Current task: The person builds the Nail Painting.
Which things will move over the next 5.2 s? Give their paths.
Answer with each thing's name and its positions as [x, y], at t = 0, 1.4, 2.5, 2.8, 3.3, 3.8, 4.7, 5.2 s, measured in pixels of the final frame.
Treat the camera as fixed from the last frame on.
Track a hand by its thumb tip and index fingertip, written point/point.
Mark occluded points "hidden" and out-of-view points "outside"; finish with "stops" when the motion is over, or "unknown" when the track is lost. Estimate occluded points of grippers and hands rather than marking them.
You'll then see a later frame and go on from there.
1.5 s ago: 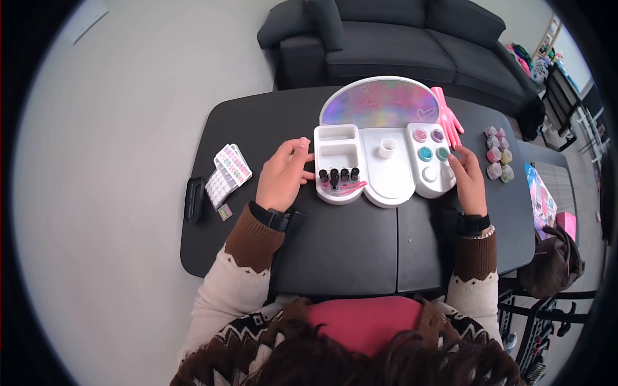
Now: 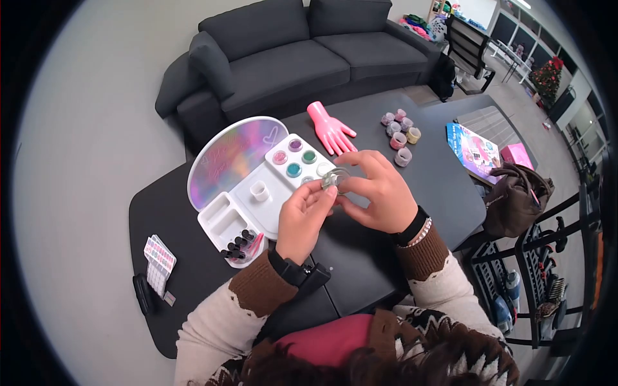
green nail foil roll: [334, 179] [326, 189] [318, 191] [325, 193] [320, 190] [333, 223] [315, 217] [315, 217]
yellow nail foil roll: [413, 135] [406, 119] [317, 188] [323, 191] [319, 188] [332, 222] [316, 215] [316, 215]
lilac nail foil roll: [407, 124] [407, 124] [407, 124] [407, 124] [360, 149] [333, 175] [331, 195] [318, 182]
left hand: [330, 185]/[331, 180] [309, 181]/[316, 173] [315, 186]/[305, 169] [318, 189]/[311, 175] [314, 183]/[311, 173] [333, 215]/[331, 207] [320, 188]/[334, 185] [298, 174]/[317, 173]
right hand: [346, 196]/[345, 184] [411, 117]/[409, 106] [325, 196]/[322, 157] [412, 127]/[412, 116] [367, 155]/[363, 130] [335, 182]/[328, 169] [336, 196]/[332, 178] [358, 196]/[352, 189]

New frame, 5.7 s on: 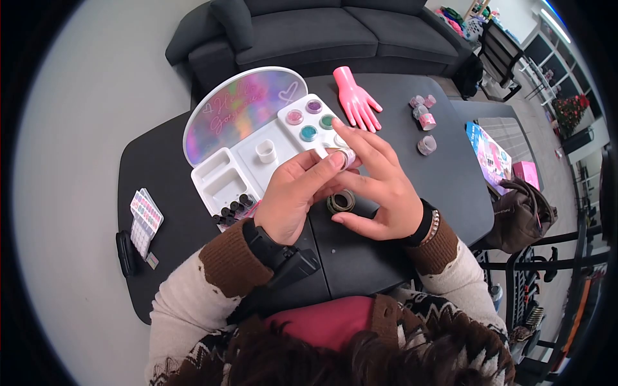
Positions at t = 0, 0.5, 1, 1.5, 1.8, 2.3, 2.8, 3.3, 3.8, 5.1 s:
lilac nail foil roll: [344, 157] [365, 189] [350, 188] [342, 198] [339, 189] [339, 189] [339, 189] [339, 189] hidden hidden
small pink nail foil roll: [430, 101] [430, 101] [430, 101] [430, 101] [430, 101] [429, 100] [339, 137] [334, 153] hidden [339, 181]
left hand: [330, 147]/[347, 147] [357, 190]/[362, 180] [318, 138]/[328, 126] [323, 143]/[337, 139] unknown
right hand: [342, 206]/[331, 176] [367, 179]/[358, 171] [360, 194]/[357, 181] [343, 203]/[345, 188] [396, 121]/[404, 110] [434, 102]/[435, 100] [343, 160]/[347, 148] [376, 143]/[387, 135] [327, 184]/[329, 126] [345, 184]/[346, 170]

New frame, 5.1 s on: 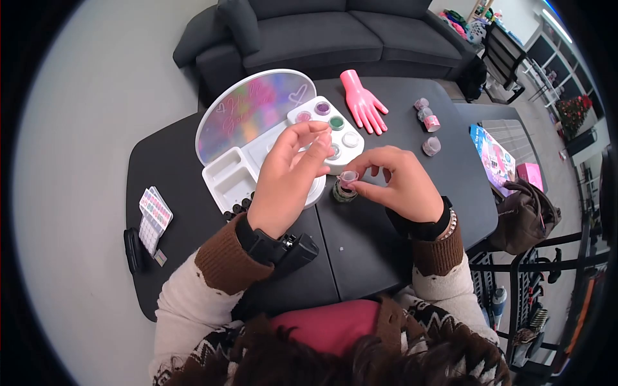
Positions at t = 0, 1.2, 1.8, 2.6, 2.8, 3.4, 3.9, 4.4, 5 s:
green nail foil roll: [344, 193] hidden [336, 187] [231, 174] [234, 185] [230, 196] stops
pale pink nail foil roll: [432, 147] [432, 147] [432, 147] [432, 147] [431, 147] [429, 148] [428, 150] [375, 167] [367, 165]
left hand: [322, 130]/[325, 122] [332, 147]/[355, 160] [245, 115]/[284, 113] [227, 182]/[227, 162] [230, 194]/[233, 178] [226, 200]/[250, 163] [389, 212]/[400, 188] [377, 169]/[374, 161] [369, 167]/[356, 136]
right hand: [355, 182]/[355, 169] [430, 130]/[440, 125] [347, 195]/[348, 188] [356, 143]/[349, 131] [381, 124]/[375, 114] [429, 135]/[438, 135] [431, 140]/[430, 141] [392, 154]/[391, 145] [376, 166]/[372, 141]

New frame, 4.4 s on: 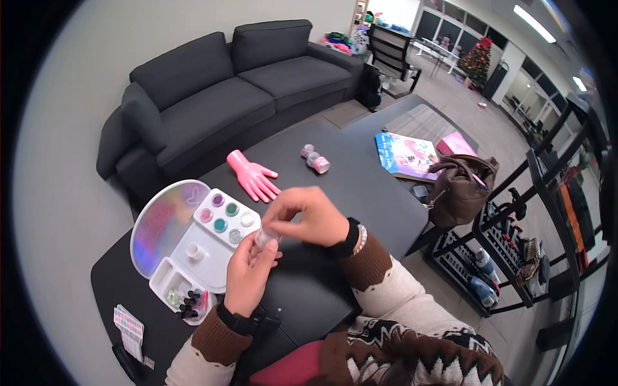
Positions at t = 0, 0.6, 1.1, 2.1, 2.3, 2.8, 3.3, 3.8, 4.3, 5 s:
pale pink nail foil roll: [266, 238] [258, 240] [255, 243] [241, 232] [241, 230] [243, 234] [243, 234] [254, 238] [250, 238] [237, 236]
bright pink nail foil roll: [321, 165] [321, 165] [321, 165] [254, 229] [255, 222] [253, 229] [248, 232] [257, 235] [253, 236] hidden
blue nail foil roll: [313, 159] [313, 159] [313, 159] [313, 159] [313, 159] [313, 159] [313, 159] [315, 156] [255, 206] [251, 232]
left hand: [268, 239]/[270, 230] [260, 241]/[244, 218] [253, 238]/[236, 220] [245, 238]/[229, 215] [244, 237]/[228, 215] [246, 237]/[230, 216] [247, 238]/[232, 216] [250, 238]/[245, 220] [244, 239]/[243, 222] [238, 236]/[226, 218]
right hand: [272, 223]/[268, 216] [265, 237]/[251, 220] [276, 198]/[274, 173] [265, 238]/[242, 225] [262, 236]/[246, 221] [261, 234]/[252, 221] [261, 240]/[255, 229] [310, 157]/[319, 145] [267, 222]/[252, 208] [261, 241]/[249, 229]

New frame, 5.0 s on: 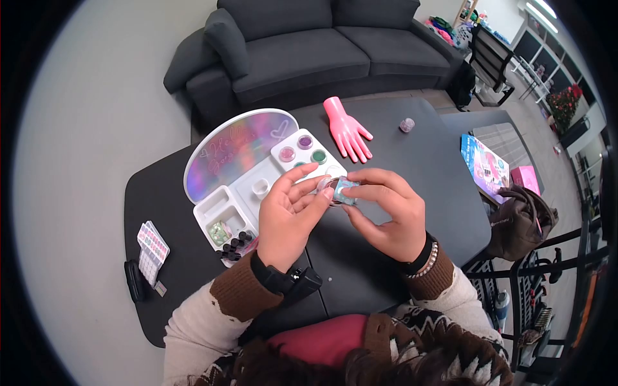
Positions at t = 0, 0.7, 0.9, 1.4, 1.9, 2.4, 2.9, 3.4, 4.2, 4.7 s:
pale pink nail foil roll: [327, 190] [329, 196] [330, 194] [330, 195] [336, 220] [337, 226] [338, 232] [338, 232] hidden hidden
blue nail foil roll: [345, 191] [341, 199] [338, 196] [330, 194] hidden hidden hidden hidden hidden hidden
purple patterned nail foil roll: [407, 125] [407, 125] [407, 125] [407, 125] [405, 125] [355, 170] [331, 197] [306, 231] [310, 245] [313, 254]
left hand: [327, 190]/[316, 164] [332, 196]/[312, 164] [331, 196]/[314, 163] [333, 196]/[318, 166] [329, 213]/[344, 183] [330, 238]/[358, 222] [313, 196]/[323, 184] [303, 236]/[303, 217] [318, 273]/[316, 256] [304, 256]/[311, 236]
right hand: [353, 204]/[349, 188] [353, 212]/[344, 200] [346, 210]/[341, 196] [346, 204]/[349, 178] [407, 122]/[404, 113] [358, 177]/[356, 150] [344, 205]/[349, 190] [344, 208]/[351, 200] [314, 296]/[278, 258] [321, 263]/[314, 244]

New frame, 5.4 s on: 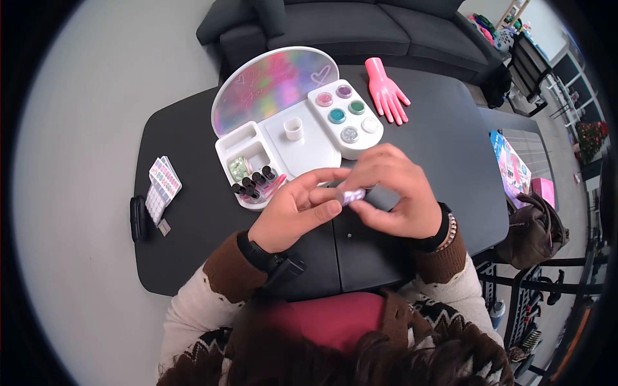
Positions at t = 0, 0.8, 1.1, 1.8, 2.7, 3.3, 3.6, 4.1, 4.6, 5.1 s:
pale pink nail foil roll: hidden [368, 179] [365, 180] [369, 177] [362, 181] [262, 137] [254, 150] [258, 158] [254, 152] [254, 152]
purple patterned nail foil roll: [351, 196] [371, 173] [364, 173] [367, 170] [353, 180] hidden hidden hidden hidden hidden
left hand: [337, 200]/[348, 174] [356, 209]/[365, 182] [356, 209]/[363, 184] [356, 207]/[362, 180] [350, 205]/[343, 167] [220, 158]/[208, 143] [226, 157]/[211, 140] [224, 156]/[207, 138] [220, 147]/[208, 133] [163, 163]/[150, 147]
right hand: [357, 203]/[350, 186] [372, 170]/[380, 169] [368, 171]/[376, 167] [375, 180]/[373, 171] [359, 189]/[352, 163] [254, 146]/[258, 112] [253, 151]/[245, 134] [257, 160]/[249, 147] [337, 97]/[332, 78] [402, 125]/[395, 112]

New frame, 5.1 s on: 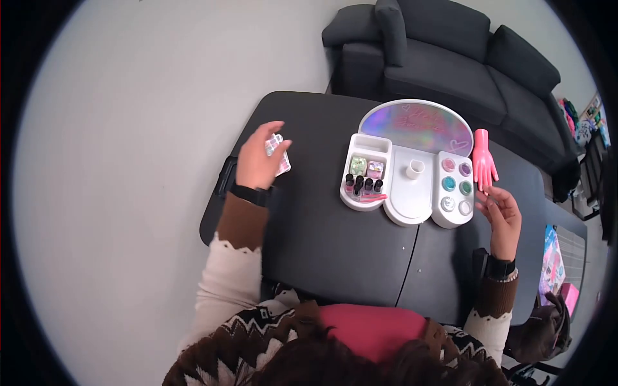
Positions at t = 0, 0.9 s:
nail sticker sheet: [279, 154] [307, 186]
white false nail pack: [266, 171] [289, 171]
left hand: [287, 141]/[278, 121] [299, 158]/[289, 128]
right hand: [491, 197]/[489, 185] [486, 203]/[481, 196]

